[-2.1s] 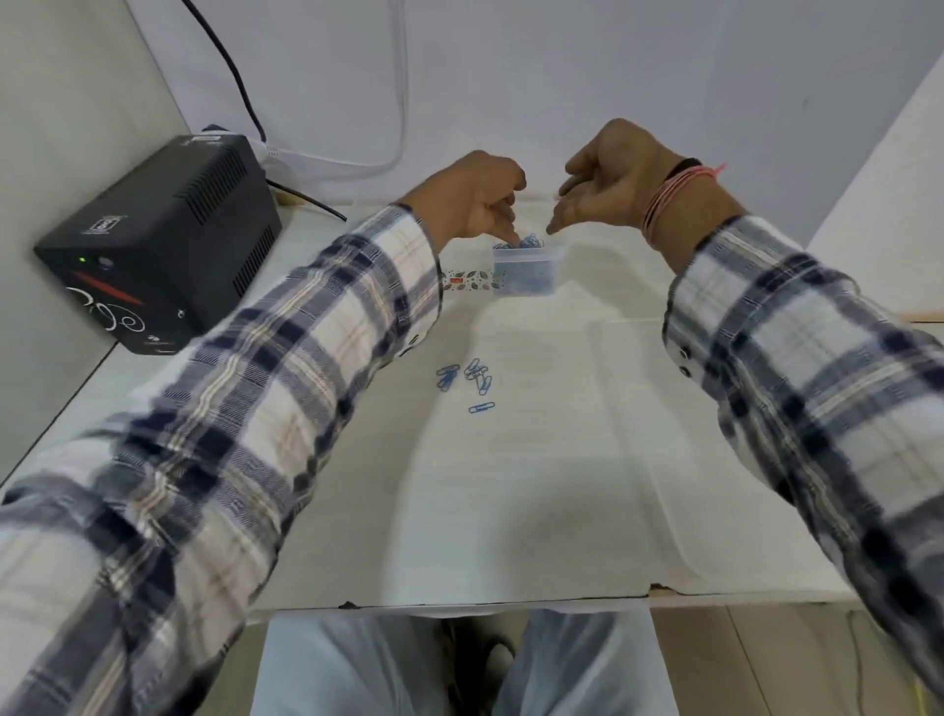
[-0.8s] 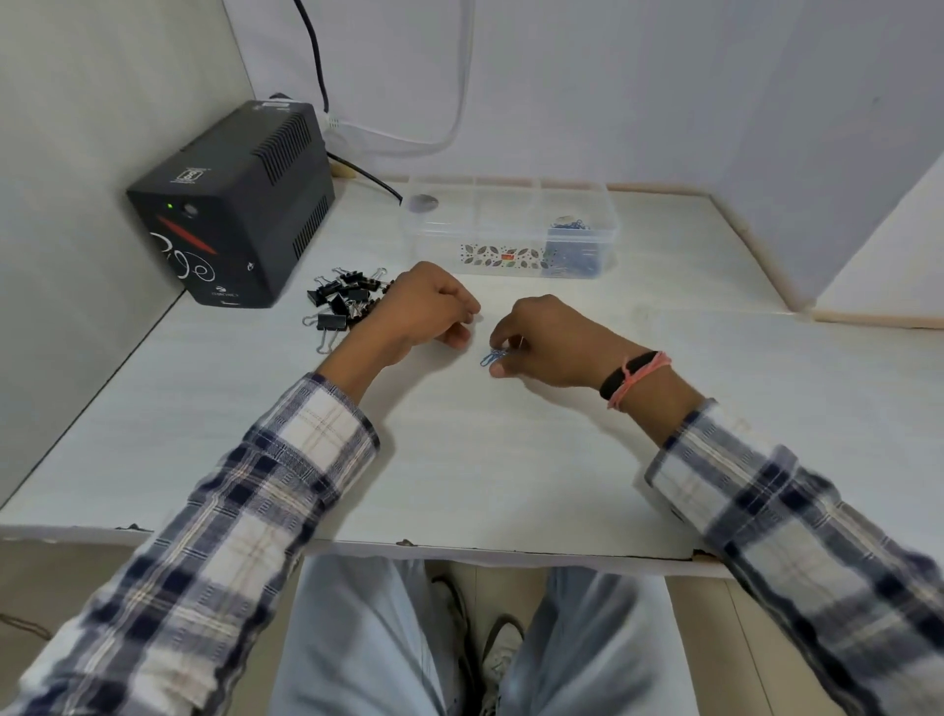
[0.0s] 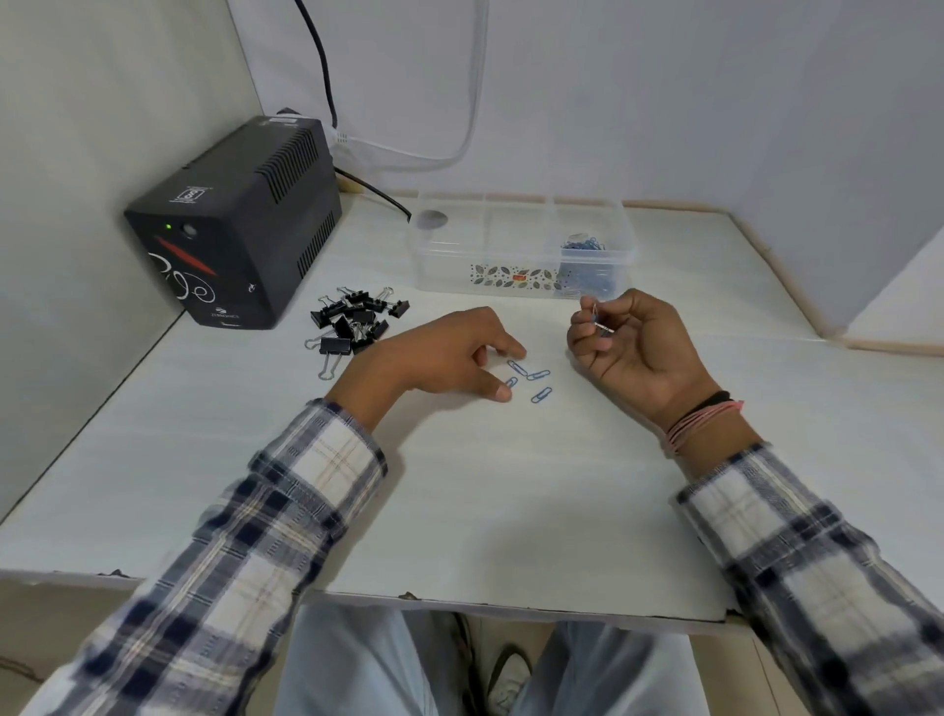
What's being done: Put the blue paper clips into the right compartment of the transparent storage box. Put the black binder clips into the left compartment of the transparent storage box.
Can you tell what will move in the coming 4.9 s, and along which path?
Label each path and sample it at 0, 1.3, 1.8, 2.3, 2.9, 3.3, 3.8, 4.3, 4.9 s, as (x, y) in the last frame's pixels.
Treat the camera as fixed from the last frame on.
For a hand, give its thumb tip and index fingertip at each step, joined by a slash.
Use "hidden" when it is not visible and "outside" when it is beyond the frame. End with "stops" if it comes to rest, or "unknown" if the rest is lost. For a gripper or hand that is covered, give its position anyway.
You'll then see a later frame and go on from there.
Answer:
transparent storage box: (521, 247) (521, 247) (521, 247) (521, 247) (521, 247) (521, 247) (522, 246) (527, 266) (534, 264)
bunch of blue paper clips: (599, 322) (579, 367) (559, 353) (643, 268) (590, 244) hidden hidden hidden hidden
bunch of black binder clips: (366, 313) (366, 313) (366, 313) (366, 313) (366, 313) (366, 313) (366, 313) (366, 313) (381, 329)
left hand: (510, 394)/(523, 354) (512, 369)/(522, 367) (521, 385)/(517, 383) (556, 256)/(557, 263) (573, 212)/(570, 217) (508, 211)/(530, 214) (432, 234)/(412, 222) (410, 252)/(420, 268) (388, 290)/(395, 308)
right hand: (597, 314)/(580, 304) (538, 388)/(534, 378) (560, 356)/(566, 366) (639, 260)/(625, 249) (626, 173)/(609, 194) (664, 218)/(650, 228) (624, 238)/(633, 241) (649, 269)/(645, 275) (505, 329)/(505, 348)

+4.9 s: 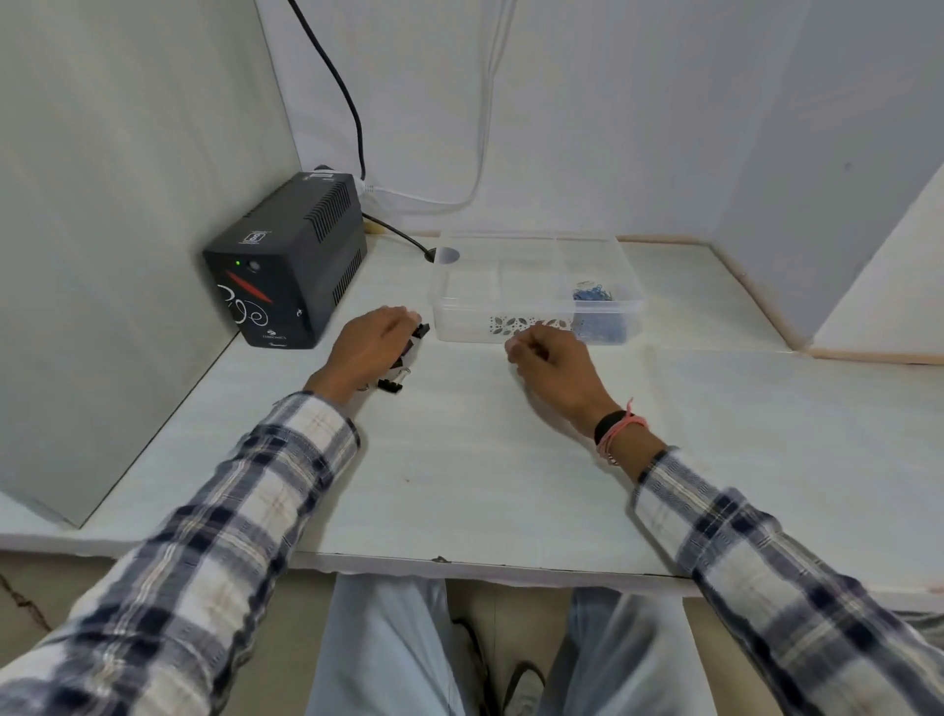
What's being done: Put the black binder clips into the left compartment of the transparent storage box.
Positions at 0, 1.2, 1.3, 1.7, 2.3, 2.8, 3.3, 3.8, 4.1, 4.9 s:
bunch of black binder clips: (407, 347) (548, 382) (548, 382) (548, 374) (557, 377) (597, 348) (582, 388) (593, 371) (638, 354) (628, 376)
bunch of black binder clips: hidden (514, 382) (514, 382) (519, 378) (498, 379) (493, 379) (484, 371) (480, 332) (456, 368) (463, 382)
black binder clip: (389, 385) (529, 451) stops
left hand: (413, 313)/(418, 329) (509, 361)/(512, 344) (497, 372)/(503, 351) (511, 376)/(514, 369) (520, 380)/(514, 377) (517, 380)/(509, 369) (503, 370)/(506, 373) (471, 324)/(491, 330) (473, 321)/(480, 336) (485, 388)/(486, 377)
right hand: (515, 343)/(515, 359) (575, 378)/(568, 362) (576, 387)/(565, 363) (565, 372)/(561, 369) (552, 374)/(554, 362) (606, 341)/(585, 342) (565, 409)/(560, 388) (585, 366)/(580, 365) (632, 345)/(616, 337) (630, 341)/(598, 344)

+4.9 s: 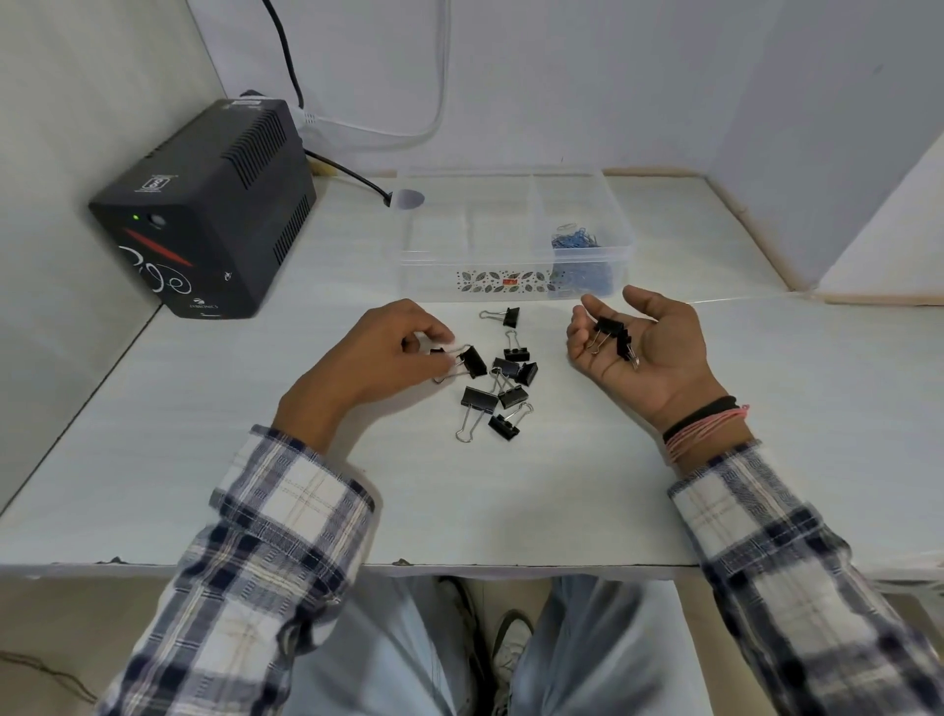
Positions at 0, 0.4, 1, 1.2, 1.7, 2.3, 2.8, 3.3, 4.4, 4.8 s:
bunch of black binder clips: (615, 335) (609, 351) (559, 203) (534, 194) (503, 279) (503, 279) (503, 279) (503, 279) (503, 279) hidden
bunch of black binder clips: (428, 350) (422, 338) (485, 197) (485, 197) (481, 279) (481, 279) (481, 279) (481, 279) (481, 279) hidden
black binder clip: (472, 362) (472, 362) (472, 362) (472, 362) (472, 362) (465, 352) (478, 357) (480, 361) (485, 324) (482, 223)
black binder clip: (512, 316) (512, 316) (512, 316) (512, 316) (512, 316) (519, 317) (557, 350) (560, 329) (577, 321) (572, 237)
left hand: (453, 357)/(454, 344) (449, 356)/(453, 333) (484, 185)/(489, 198) (496, 180)/(495, 184) (492, 147)/(493, 181) (481, 369)/(477, 346) (482, 349)/(498, 352) (519, 363)/(500, 360) (477, 340)/(486, 324) (493, 234)/(491, 219)
right hand: (617, 295)/(580, 299) (599, 319)/(575, 320) (567, 151)/(539, 172) (545, 112)/(523, 163) (565, 179)/(541, 196) (505, 326)/(518, 319) (547, 334)/(520, 330) (536, 344)/(533, 346) (586, 292)/(551, 301) (580, 182)/(551, 214)

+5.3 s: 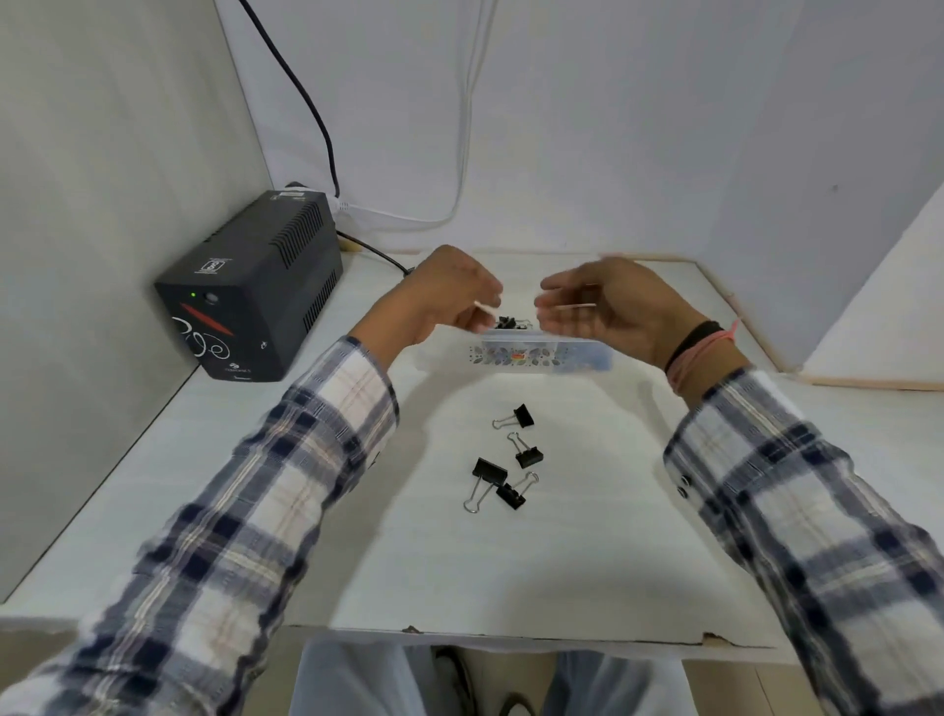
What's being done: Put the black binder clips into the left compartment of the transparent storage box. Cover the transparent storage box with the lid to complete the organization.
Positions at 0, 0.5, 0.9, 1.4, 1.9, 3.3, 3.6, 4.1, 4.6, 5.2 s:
transparent plastic lid: (797, 487) (797, 487) (797, 487) (797, 487) (797, 487) (797, 487) (797, 487) (815, 498) (758, 475) (589, 384)
large black binder clip: (490, 471) (489, 439) (506, 437) (498, 438) (497, 452) (505, 324) hidden hidden hidden hidden
black binder clip: (510, 496) (510, 496) (498, 472) (503, 452) (506, 460) (508, 327) hidden hidden hidden hidden
black binder clip: (529, 458) (529, 429) (543, 411) (550, 414) (552, 414) (527, 324) hidden hidden hidden hidden
black binder clip: (522, 416) (525, 413) (539, 409) (550, 407) (550, 416) (527, 324) hidden hidden hidden hidden
left hand: (495, 302)/(494, 302) (497, 455)/(479, 420) (519, 466)/(498, 436) (503, 471)/(506, 442) (501, 468)/(494, 456) (482, 302)/(491, 304) (515, 329)/(518, 315) (516, 331)/(521, 328) (579, 366)/(596, 349) (430, 211)/(443, 223)
right hand: (560, 287)/(544, 296) (522, 437)/(516, 397) (525, 420)/(535, 408) (538, 412)/(550, 406) (555, 422)/(559, 427) (597, 402)/(626, 394) (624, 416)/(640, 388) (658, 396)/(660, 387) (603, 385)/(606, 385) (741, 276)/(717, 270)

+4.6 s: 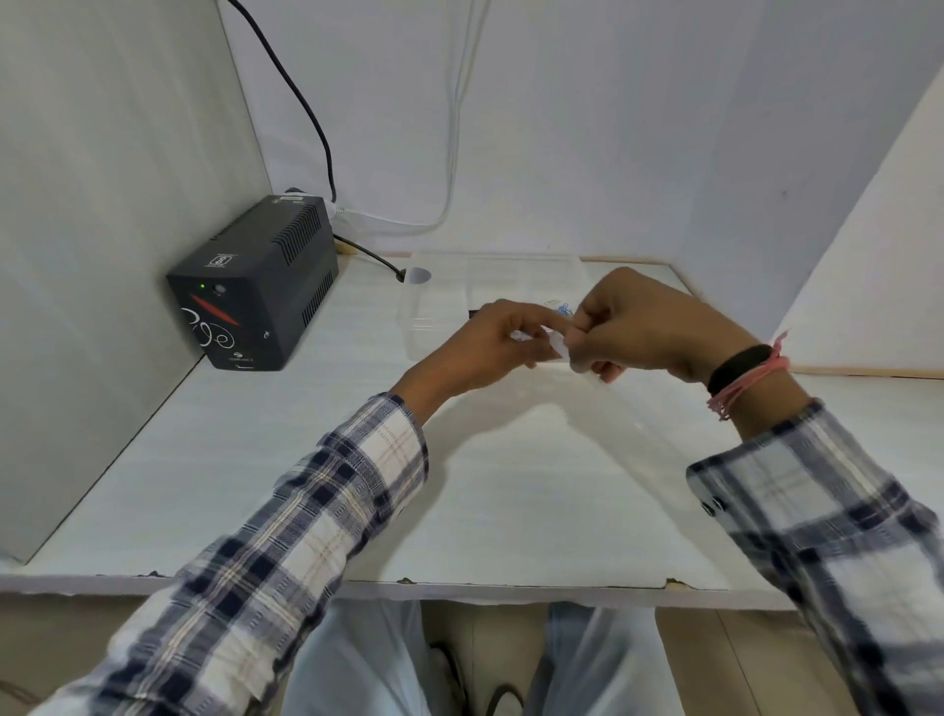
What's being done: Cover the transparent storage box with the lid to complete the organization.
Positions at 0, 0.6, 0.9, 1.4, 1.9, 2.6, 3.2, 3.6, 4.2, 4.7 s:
transparent storage box: (497, 300) (497, 300) (497, 300) (497, 300) (497, 300) (497, 300) (505, 352) stops
transparent plastic lid: (693, 413) (555, 338) (544, 302) (523, 305) (506, 276) (498, 282) (504, 321) stops
left hand: (556, 348)/(572, 333) (422, 208)/(434, 219) (409, 210)/(412, 235) (405, 244)/(415, 260) (405, 274)/(397, 271) (407, 276)/(421, 279) (417, 301)/(414, 297) (494, 322)/(466, 293) (492, 303)/(458, 276) (495, 314)/(468, 290)
right hand: (576, 360)/(578, 360) (686, 259)/(668, 255) (693, 220)/(680, 229) (654, 245)/(652, 256) (607, 276)/(613, 264) (597, 281)/(593, 271) (601, 310)/(609, 310) (542, 317)/(561, 304) (539, 303)/(565, 282) (531, 316)/(550, 300)

